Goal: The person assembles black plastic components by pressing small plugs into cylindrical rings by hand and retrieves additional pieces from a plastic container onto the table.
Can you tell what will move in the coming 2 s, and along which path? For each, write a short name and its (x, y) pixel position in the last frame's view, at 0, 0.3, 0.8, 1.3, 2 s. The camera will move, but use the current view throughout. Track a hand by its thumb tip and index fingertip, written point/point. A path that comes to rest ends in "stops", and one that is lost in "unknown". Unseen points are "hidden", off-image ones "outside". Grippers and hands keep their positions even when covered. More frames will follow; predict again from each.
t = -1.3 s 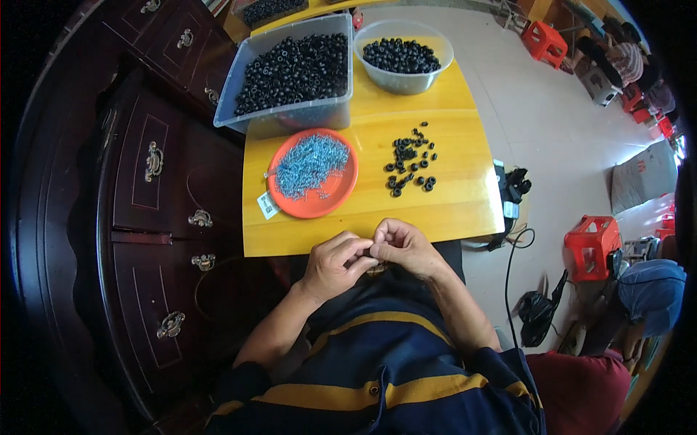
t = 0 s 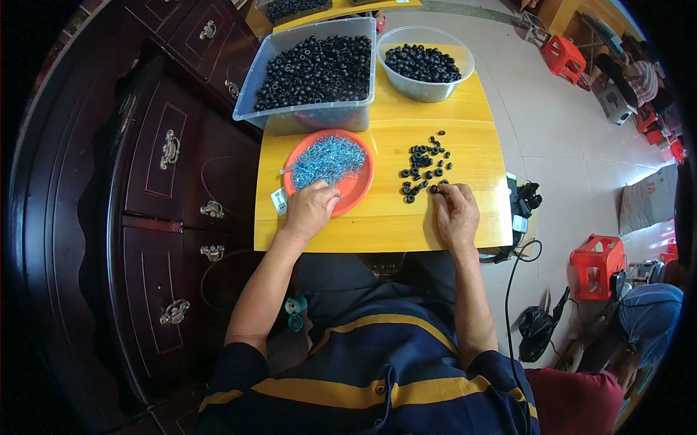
left hand: (336, 199)/(336, 194) (338, 193)/(335, 191) (336, 195)/(334, 192) (340, 191)/(344, 183) (360, 204)/(355, 202)
right hand: (441, 198)/(444, 188) (437, 198)/(441, 190) (441, 197)/(442, 190) (439, 198)/(441, 190) (406, 208)/(404, 203)

